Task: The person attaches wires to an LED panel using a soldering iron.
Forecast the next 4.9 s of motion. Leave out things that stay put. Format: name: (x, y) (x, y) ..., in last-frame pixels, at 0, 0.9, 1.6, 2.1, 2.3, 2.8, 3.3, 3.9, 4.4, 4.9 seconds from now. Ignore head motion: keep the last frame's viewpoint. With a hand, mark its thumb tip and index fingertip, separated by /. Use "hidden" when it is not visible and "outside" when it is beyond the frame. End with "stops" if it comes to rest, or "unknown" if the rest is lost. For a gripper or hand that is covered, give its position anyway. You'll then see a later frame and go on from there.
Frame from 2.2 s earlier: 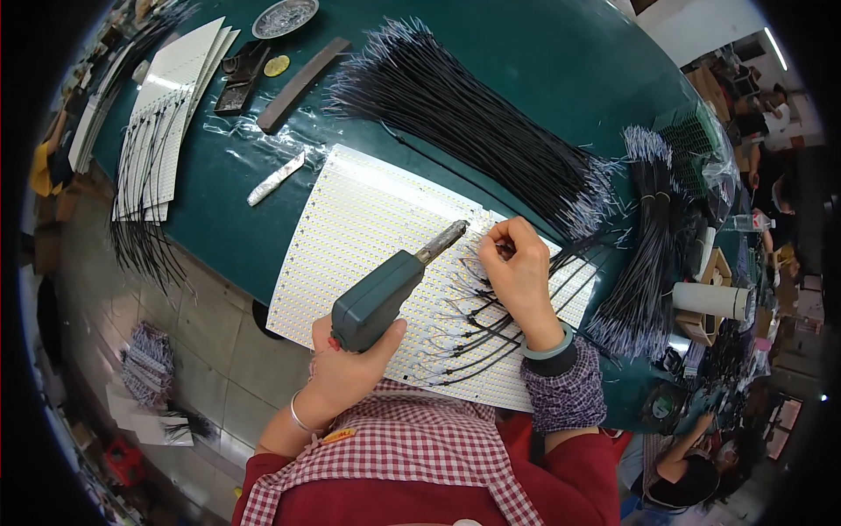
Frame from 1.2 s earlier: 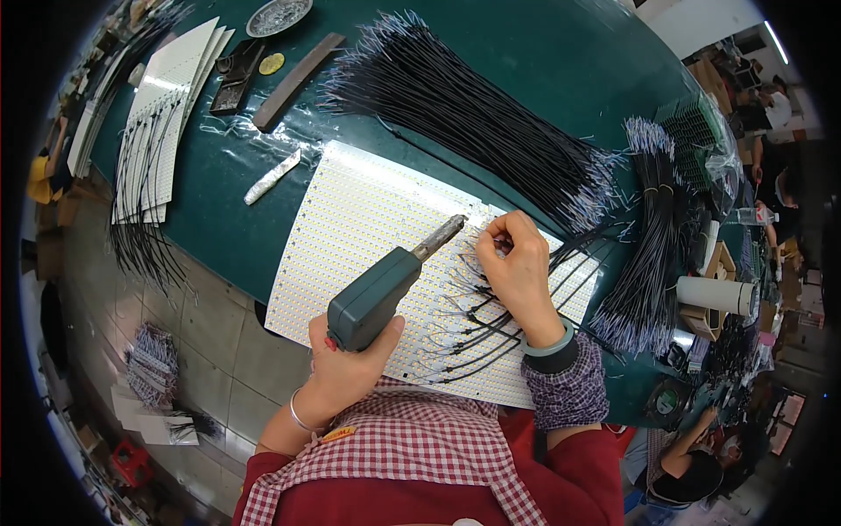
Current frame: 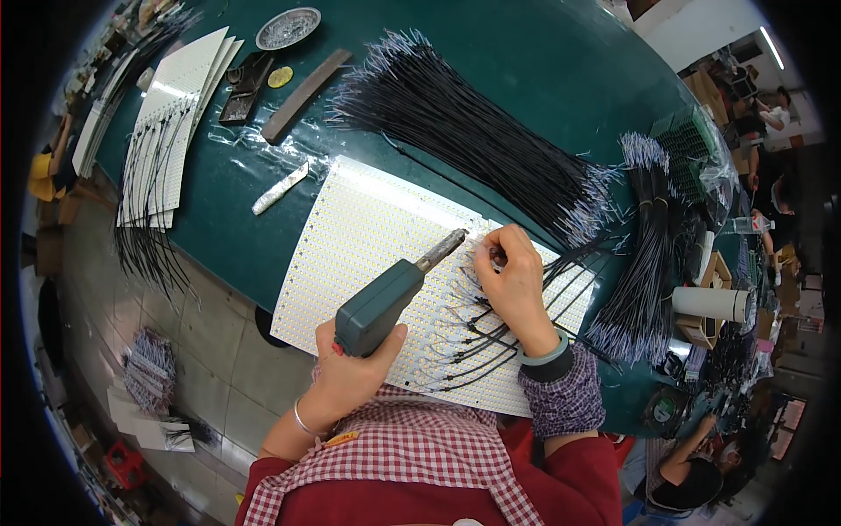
dark green soldering gun: (382, 302) (366, 292) (335, 299) (323, 280) (321, 279) (310, 283) (295, 284) (298, 286) (284, 292) (265, 301)
white LED panel with black wires: (431, 291) (431, 291) (431, 291) (431, 291) (431, 291) (461, 298) (446, 296) stops
black cable with stripped ends: (568, 259) (549, 264) (526, 264) (556, 292) (568, 301) hidden hidden hidden hidden hidden
black cable with stripped ends: (473, 195) (473, 195) (473, 195) (473, 195) (473, 195) (473, 195) (473, 195) (473, 195) (446, 182) (419, 158)
left hand: (405, 331)/(393, 323) (391, 325)/(380, 308) (368, 328)/(359, 321) (360, 304)/(353, 289) (358, 302)/(349, 289) (348, 306)/(338, 291) (331, 306)/(321, 289) (334, 305)/(326, 293) (320, 309)/(314, 298) (302, 312)/(296, 299)
right hand: (484, 249)/(491, 250) (487, 240)/(492, 244) (535, 256)/(540, 256) (571, 279)/(578, 282) (586, 295)/(592, 297) (512, 318)/(532, 276) (516, 307)/(531, 271) (576, 311)/(589, 294) (461, 178)/(460, 162) (415, 157)/(422, 150)

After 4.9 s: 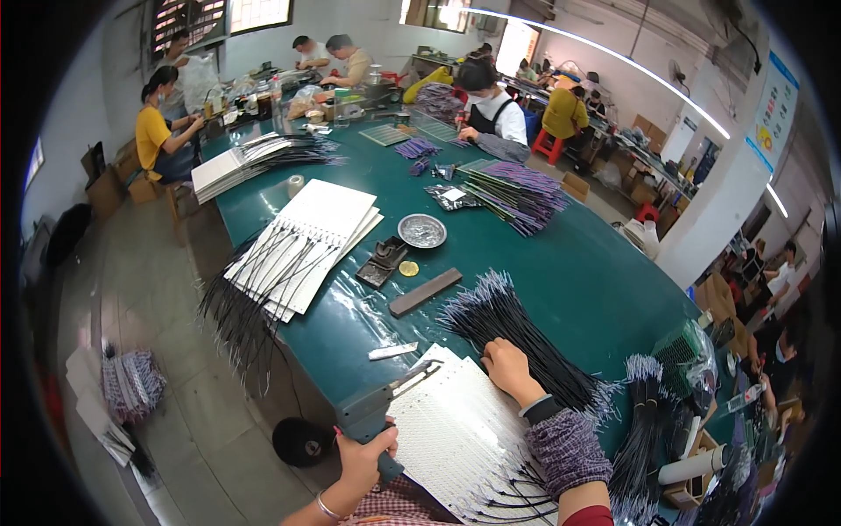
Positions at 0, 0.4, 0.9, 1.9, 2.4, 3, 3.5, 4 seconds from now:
dark green soldering gun: (365, 412) (373, 410) (414, 417) (456, 437) (472, 441) stops
black cable with stripped ends: (486, 360) hidden hidden (571, 478) stops
left hand: (394, 430)/(389, 421) (402, 428)/(397, 419) (438, 443)/(434, 429) (468, 462)/(464, 445) (480, 461)/(473, 458) stops
right hand: (483, 359)/(489, 356) (590, 311)/(595, 300) (647, 411)/(652, 404) (534, 433)/(538, 436) stops

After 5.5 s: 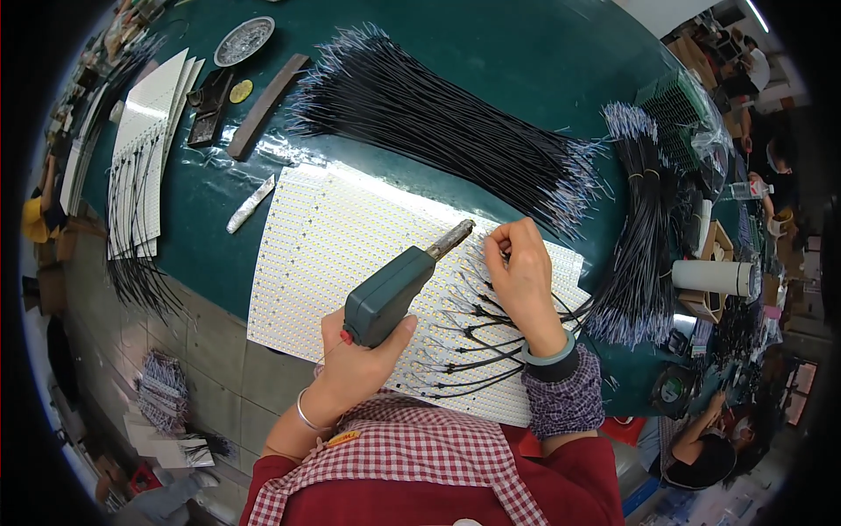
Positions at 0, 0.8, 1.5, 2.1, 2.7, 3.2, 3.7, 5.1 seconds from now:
dark green soldering gun: (392, 292) (372, 300) (291, 319) (216, 358) (173, 403) (165, 412) (182, 380) hidden
white LED panel with black wires: (438, 291) (438, 291) (430, 293) (415, 284) hidden hidden (769, 452) (542, 484)
left hand: (412, 319)/(403, 315) (402, 330)/(390, 317) (342, 343)/(324, 320) (259, 367)/(244, 351) (207, 405)/(193, 386) (217, 424)/(192, 400) (253, 386)/(199, 326) (144, 266)/(152, 242)
right hand: (489, 243)/(499, 243) (491, 240)/(499, 241) (485, 239)/(499, 212) (427, 221)/(435, 180) unknown

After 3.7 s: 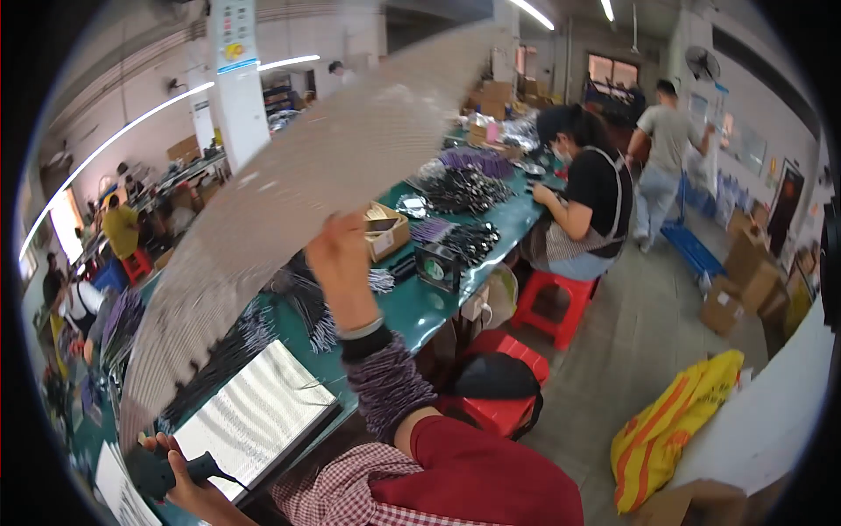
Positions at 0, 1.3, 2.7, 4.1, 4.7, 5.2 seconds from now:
dark green soldering gun: (150, 471) hidden (215, 491) (233, 458) (247, 455) (243, 455)
white LED panel with black wires: (289, 204) (194, 365) (273, 438) stops
left hand: (168, 452)/(147, 442) (137, 477)/(139, 474) (237, 480)/(217, 479) (252, 457)/(239, 453) (264, 456)/(257, 460) (258, 455)/(254, 458)
right hand: (324, 215)/(335, 186) (315, 361)/(306, 345) (248, 380)/(242, 377) (256, 398)/(254, 394) stops

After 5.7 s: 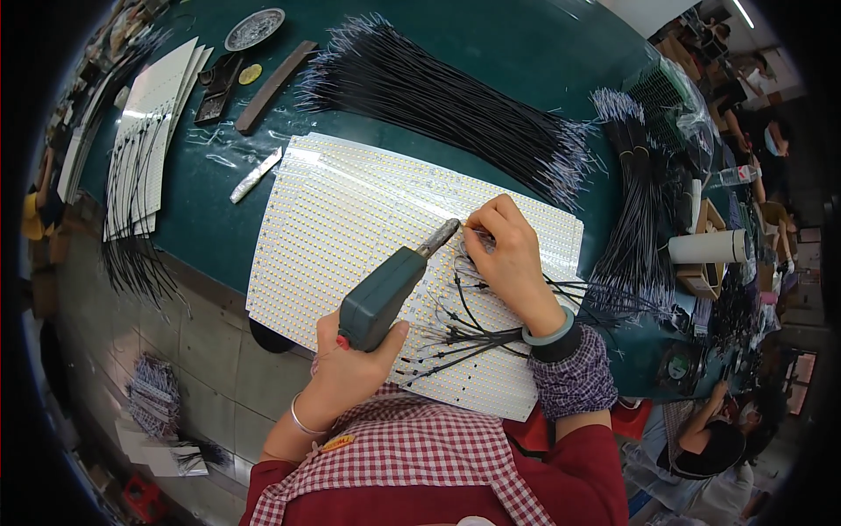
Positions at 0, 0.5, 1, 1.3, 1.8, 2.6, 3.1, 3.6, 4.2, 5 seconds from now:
dark green soldering gun: (384, 295) (356, 300) (343, 303) (341, 305) (348, 305) (360, 305) (371, 305) (380, 306) (357, 307) (341, 310)
left hand: (405, 328)/(393, 320) (390, 338)/(375, 314) (379, 338)/(363, 310) (377, 338)/(360, 308) (383, 339)/(369, 320) (391, 343)/(385, 329) (394, 339)/(380, 324) (399, 340)/(384, 323) (389, 342)/(375, 327) (375, 342)/(359, 313)
right hand: (469, 231)/(474, 227) (470, 229)/(474, 226) (464, 245)/(469, 236) (477, 238)/(481, 229) (470, 246)/(474, 239) (473, 242)/(477, 236) (468, 242)/(475, 238) (469, 242)/(474, 238) (469, 242)/(474, 238) (471, 274)/(476, 261)

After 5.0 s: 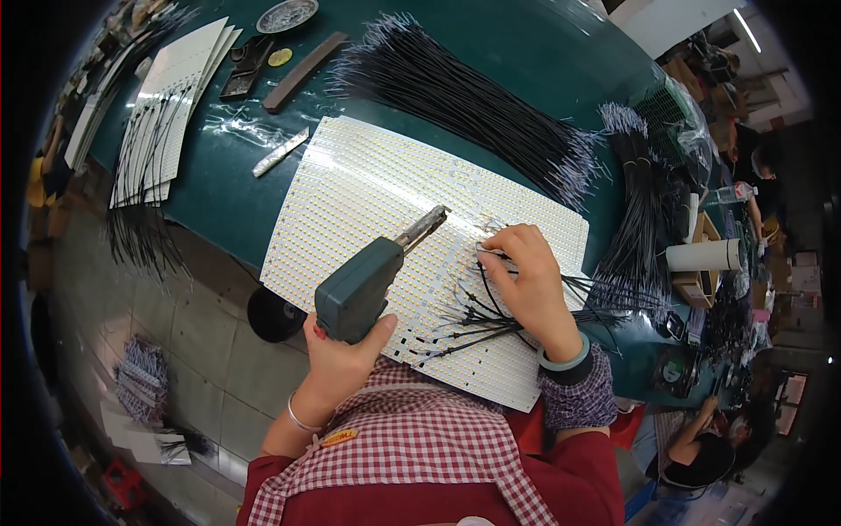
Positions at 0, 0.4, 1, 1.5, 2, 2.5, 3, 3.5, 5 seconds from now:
dark green soldering gun: (360, 287) (359, 287) (361, 288) (378, 293) (390, 297) (382, 297) (374, 295) (368, 294) (374, 316)
left hand: (392, 320)/(378, 291) (389, 322)/(375, 293) (393, 323)/(379, 302) (406, 330)/(390, 312) (409, 331)/(393, 314) (399, 332)/(392, 315) (399, 332)/(392, 315) (398, 335)/(385, 318) (398, 351)/(385, 334)
right hand: (487, 261)/(493, 250) (507, 243)/(507, 238) (489, 240)/(492, 235) (481, 242)/(486, 236) (482, 242)/(486, 237) (480, 243)/(484, 238) (492, 243)/(495, 236) (495, 249)/(498, 238) (479, 254)/(483, 252)

